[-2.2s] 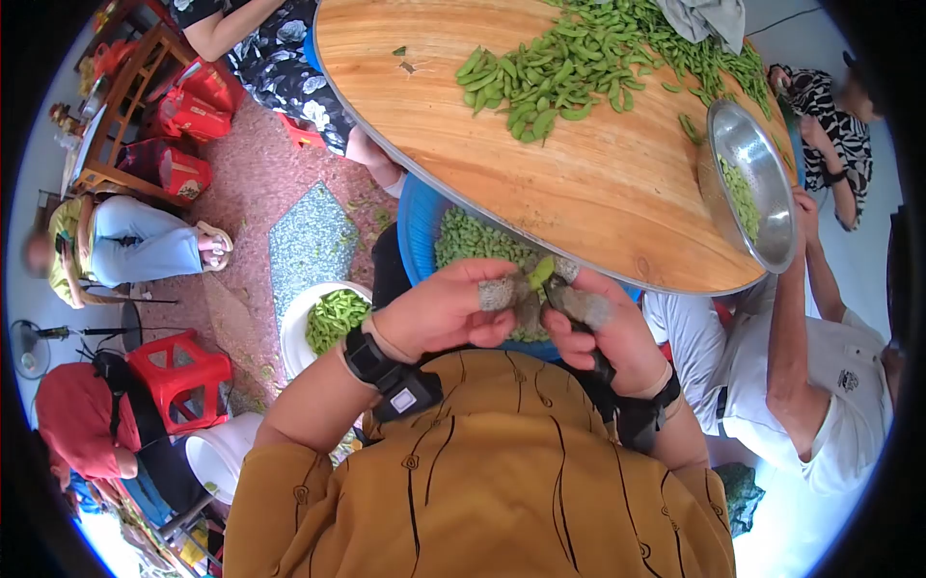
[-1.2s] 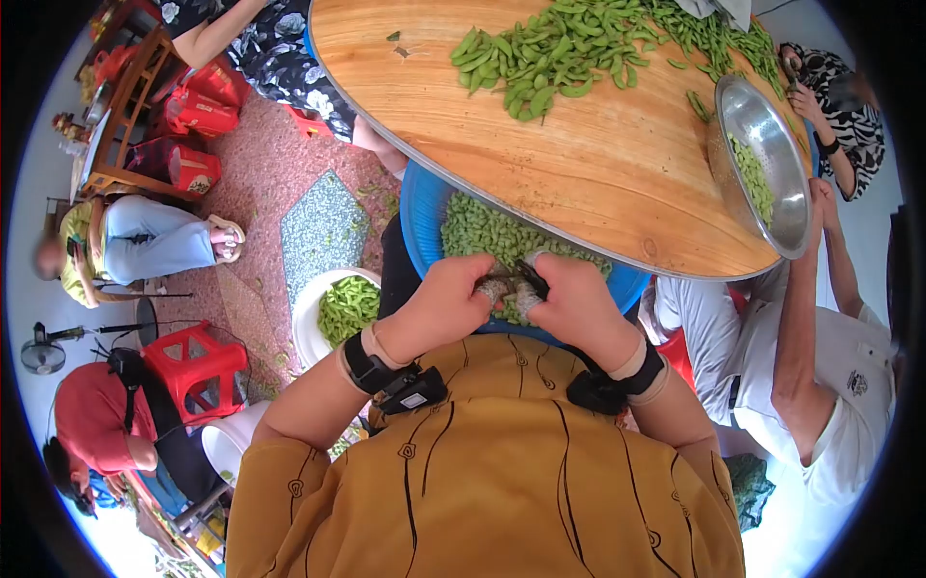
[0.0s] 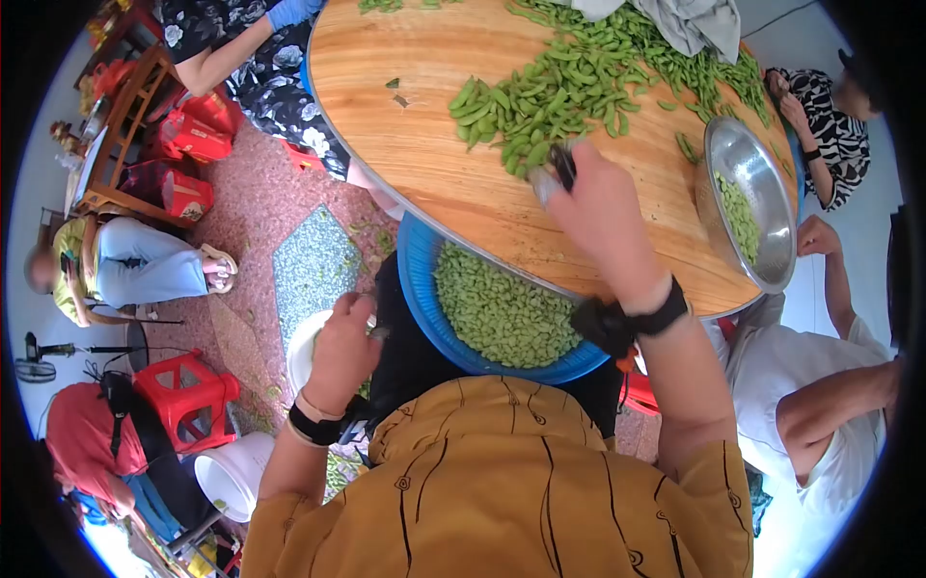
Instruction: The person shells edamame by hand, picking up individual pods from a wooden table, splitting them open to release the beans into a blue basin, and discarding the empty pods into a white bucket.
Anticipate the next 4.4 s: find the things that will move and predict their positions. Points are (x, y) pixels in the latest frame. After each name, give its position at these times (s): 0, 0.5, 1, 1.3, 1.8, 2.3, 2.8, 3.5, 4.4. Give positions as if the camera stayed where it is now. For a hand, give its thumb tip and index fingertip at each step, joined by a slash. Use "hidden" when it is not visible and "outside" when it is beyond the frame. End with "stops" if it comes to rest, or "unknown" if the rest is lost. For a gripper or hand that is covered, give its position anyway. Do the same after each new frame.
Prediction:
small black snips: (563, 166) (604, 223) (573, 280) (578, 290) (570, 326) (553, 323) (543, 320) (550, 340) (586, 271)
green edamame pod: hidden (552, 228) (543, 261) (545, 271) (547, 318) (527, 309) (513, 337) (484, 340) hidden
left hand: (374, 336)/(372, 299) (503, 266)/(509, 227) (525, 280)/(533, 288) (513, 300)/(528, 287) (527, 349)/(532, 339) (515, 331)/(517, 328) (493, 354)/(510, 354) (469, 364)/(471, 367) (531, 293)/(551, 295)
right hand: (545, 176)/(566, 168) (576, 240)/(577, 226) (575, 302)/(557, 275) (584, 318)/(555, 274) (575, 337)/(546, 312) (557, 343)/(535, 322) (544, 344)/(553, 322) (533, 358)/(541, 340) (563, 266)/(552, 259)

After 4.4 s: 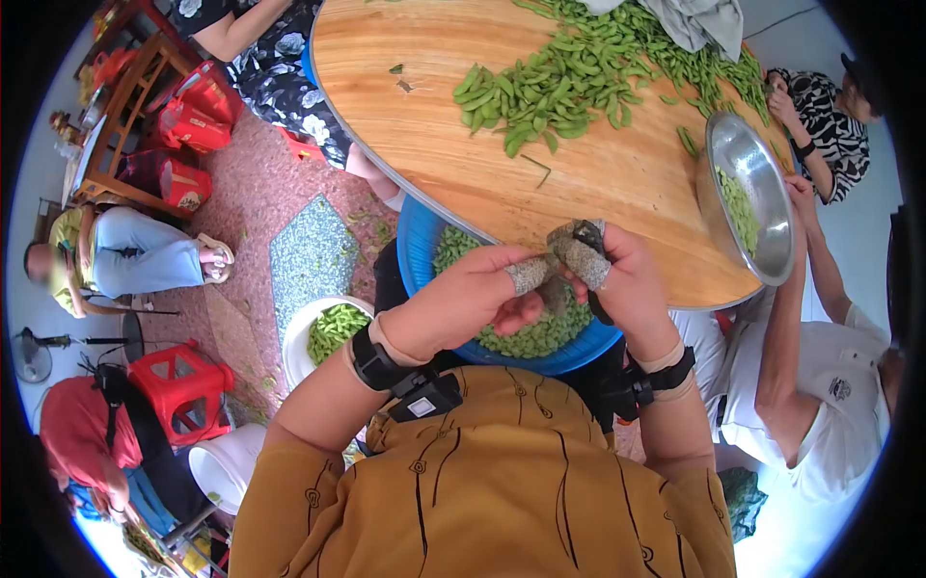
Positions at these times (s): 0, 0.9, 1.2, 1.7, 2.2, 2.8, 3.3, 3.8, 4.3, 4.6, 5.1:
small black snips: (590, 254) (569, 278) (568, 291) (562, 311) (563, 301) (611, 264) (568, 133) (583, 269) (567, 286) (565, 284) (562, 293)
green edamame pod: (553, 260) (539, 268) (537, 277) (536, 292) (529, 306) (569, 219) hidden hidden hidden hidden hidden
thin bent green stem: (546, 169) (546, 169) (546, 169) (546, 169) (546, 169) (559, 230) hidden hidden hidden hidden hidden
green edamame pod: (550, 140) (550, 140) (550, 140) (550, 140) (550, 140) (550, 140) (551, 141) (541, 263) (537, 270) (534, 270) (536, 281)
left hand: (535, 276)/(555, 278) (517, 285)/(531, 279) (508, 308)/(530, 295) (509, 288)/(526, 289) (516, 307)/(522, 318) (541, 229)/(550, 214) (342, 283)/(327, 271) (525, 291)/(540, 287) (493, 293)/(525, 283) (488, 296)/(522, 282) (508, 281)/(528, 272)
right hand: (568, 248)/(556, 242) (571, 306)/(552, 282) (574, 318)/(543, 290) (548, 313)/(539, 282) (541, 320)/(548, 302) (598, 276)/(607, 263) (556, 151)/(573, 143) (557, 256)/(547, 258) (575, 315)/(546, 278) (578, 320)/(543, 285) (554, 313)/(530, 287)

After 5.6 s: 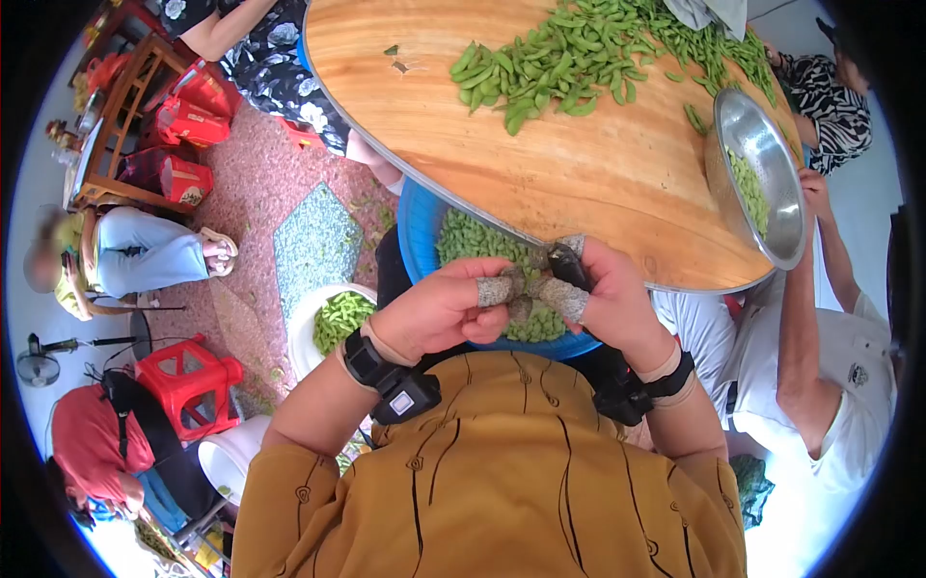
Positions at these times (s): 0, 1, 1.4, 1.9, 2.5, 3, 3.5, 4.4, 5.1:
small black snips: (567, 267) (574, 137) (591, 253) (568, 261) (567, 285) (558, 152) (573, 159) (561, 267) (559, 273)
green edamame pod: hidden (558, 128) (545, 262) (535, 243) (531, 277) (511, 295) hidden hidden hidden
green edamame pod: (515, 120) (515, 120) (515, 120) (515, 120) (515, 120) (515, 120) (529, 152) (524, 248) (524, 251)
left hand: (512, 283)/(530, 287) (375, 290)/(370, 272) (534, 287)/(551, 289) (509, 274)/(536, 263) (503, 271)/(524, 271) (497, 304)/(503, 292) (398, 287)/(399, 259) (486, 282)/(530, 261) (507, 266)/(521, 261)
right hand: (546, 295)/(541, 271) (566, 153)/(576, 141) (560, 278)/(554, 240) (582, 296)/(543, 258) (553, 296)/(541, 261) (539, 163)/(555, 145) (545, 176)/(561, 165) (570, 301)/(532, 258) unknown

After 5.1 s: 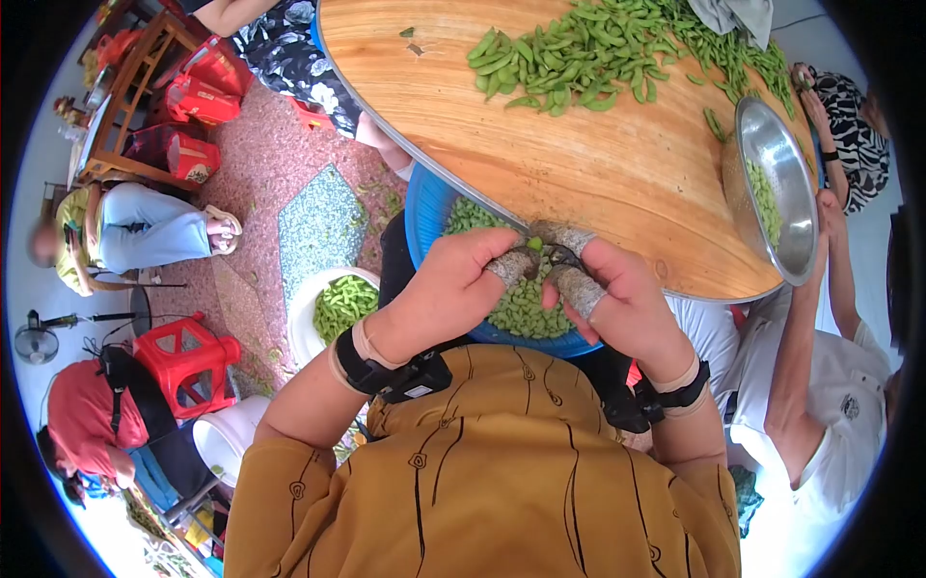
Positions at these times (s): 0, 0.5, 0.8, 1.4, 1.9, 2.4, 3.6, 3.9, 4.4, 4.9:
small black snips: (570, 271) (568, 276) (566, 280) (564, 285) (562, 289) (578, 307) (582, 221) (596, 226) (593, 266) (562, 294)
green edamame pod: (535, 246) (538, 268) (534, 271) (532, 289) (515, 294) (540, 304) hidden hidden hidden hidden
green edamame pod: hidden hidden hidden hidden hidden hidden (535, 221) (551, 244) (550, 250) (534, 276)
left hand: (516, 261)/(531, 256) (531, 283)/(541, 290) (497, 290)/(500, 277) (516, 301)/(522, 311) (498, 296)/(502, 302) (530, 315)/(534, 327) (492, 257)/(513, 219) (519, 272)/(534, 259) (512, 265)/(538, 247) (505, 264)/(522, 269)

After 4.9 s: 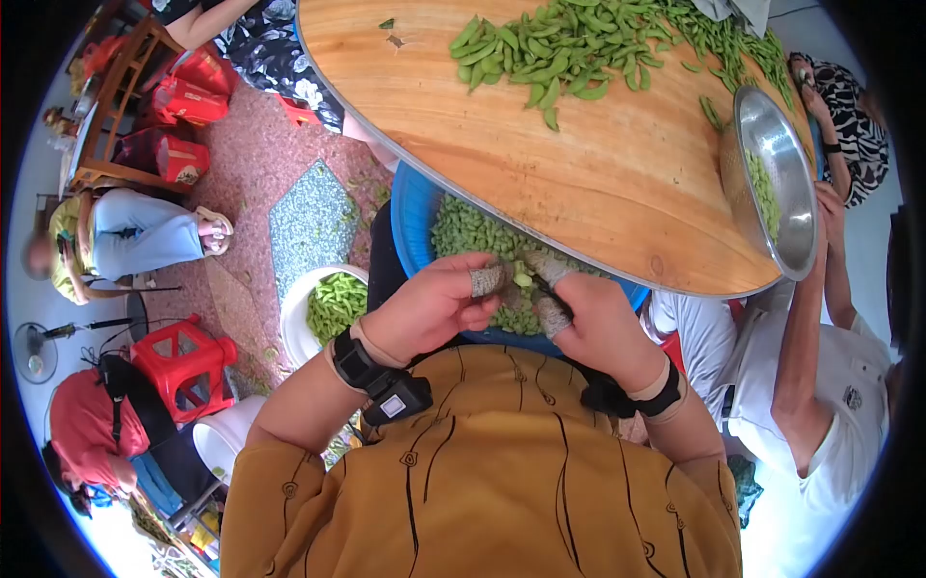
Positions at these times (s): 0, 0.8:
small black snips: (553, 295) (593, 155)
green edamame pod: (522, 276) (378, 307)
left hand: (492, 264)/(510, 268) (382, 316)/(369, 309)
right hand: (541, 302)/(535, 265) (575, 172)/(591, 154)

